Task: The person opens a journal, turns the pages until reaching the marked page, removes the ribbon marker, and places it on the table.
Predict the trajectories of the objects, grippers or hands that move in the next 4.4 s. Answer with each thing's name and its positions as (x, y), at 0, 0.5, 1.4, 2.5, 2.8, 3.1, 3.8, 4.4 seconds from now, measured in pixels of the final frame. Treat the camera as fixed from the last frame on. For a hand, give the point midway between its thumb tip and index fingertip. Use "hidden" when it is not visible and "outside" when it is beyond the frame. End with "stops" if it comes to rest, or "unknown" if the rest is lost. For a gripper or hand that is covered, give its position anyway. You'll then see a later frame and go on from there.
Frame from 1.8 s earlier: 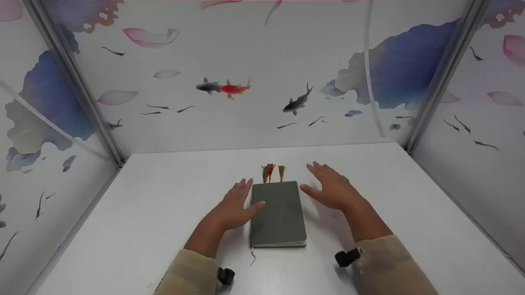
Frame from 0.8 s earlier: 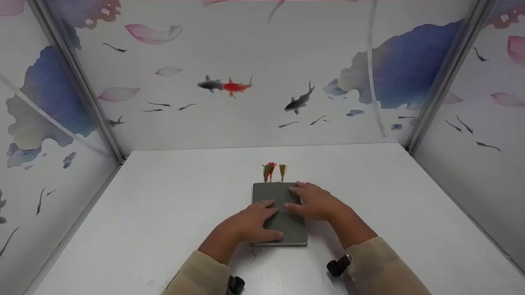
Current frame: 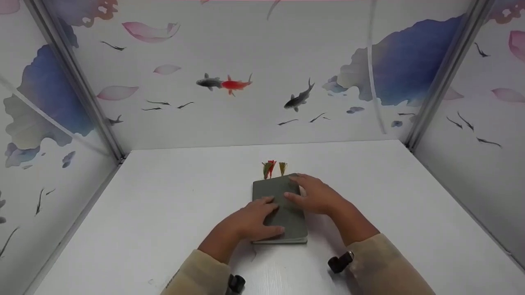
gray-green hardcover journal: (279, 211) (279, 209) (277, 210) (260, 211) (258, 211) stops
left hand: (285, 216) (299, 210) (289, 195) (243, 189) (240, 192) (237, 196) (237, 198) (239, 202)
right hand: (290, 187) (296, 169) (288, 189) unknown

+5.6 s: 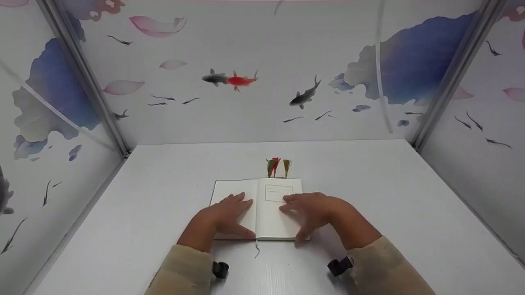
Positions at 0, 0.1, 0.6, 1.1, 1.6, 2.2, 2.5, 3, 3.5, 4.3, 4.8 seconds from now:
right hand: (290, 224) (290, 225) (292, 222) (295, 222) (298, 216) (293, 205) (285, 198) (284, 193) (288, 195) (289, 196) (289, 208)

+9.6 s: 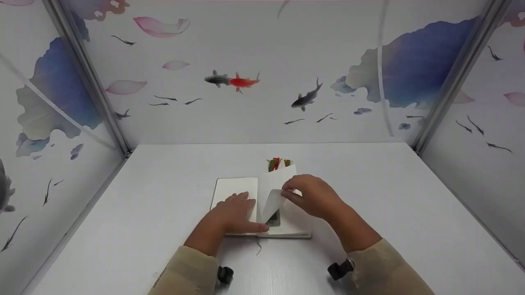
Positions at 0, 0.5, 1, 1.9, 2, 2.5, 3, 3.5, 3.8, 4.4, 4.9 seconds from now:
left hand: (265, 213) (266, 210) (266, 194) (267, 200) (267, 200) (269, 201) (266, 199) (262, 197) (257, 206) (257, 211) (257, 212)

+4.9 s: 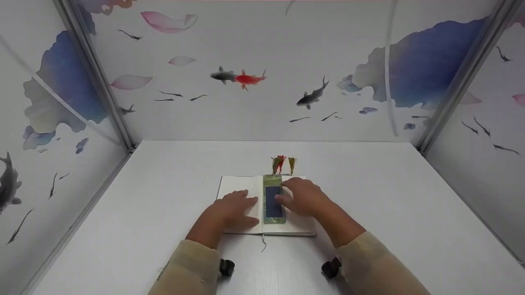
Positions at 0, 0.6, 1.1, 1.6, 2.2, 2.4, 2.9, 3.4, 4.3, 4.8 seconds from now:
green and navy bookmark with pink tassel: (274, 199) (273, 198) (284, 199) (299, 201) (305, 199) (307, 200) (308, 201) (324, 197) (332, 201) (332, 188)
right hand: (282, 192) (263, 199) (274, 199) (287, 200) (299, 195) (302, 195) (317, 188) (334, 183) (341, 186) (322, 183)

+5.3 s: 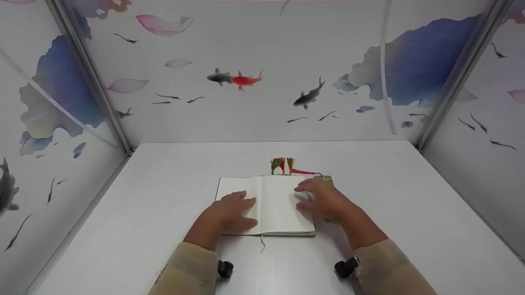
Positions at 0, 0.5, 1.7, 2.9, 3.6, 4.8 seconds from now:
left hand: (260, 210) (260, 210) (260, 210) (269, 211) (268, 211) (271, 195)
right hand: (299, 199) (295, 214) (303, 223) (292, 194) (292, 191) (292, 204)

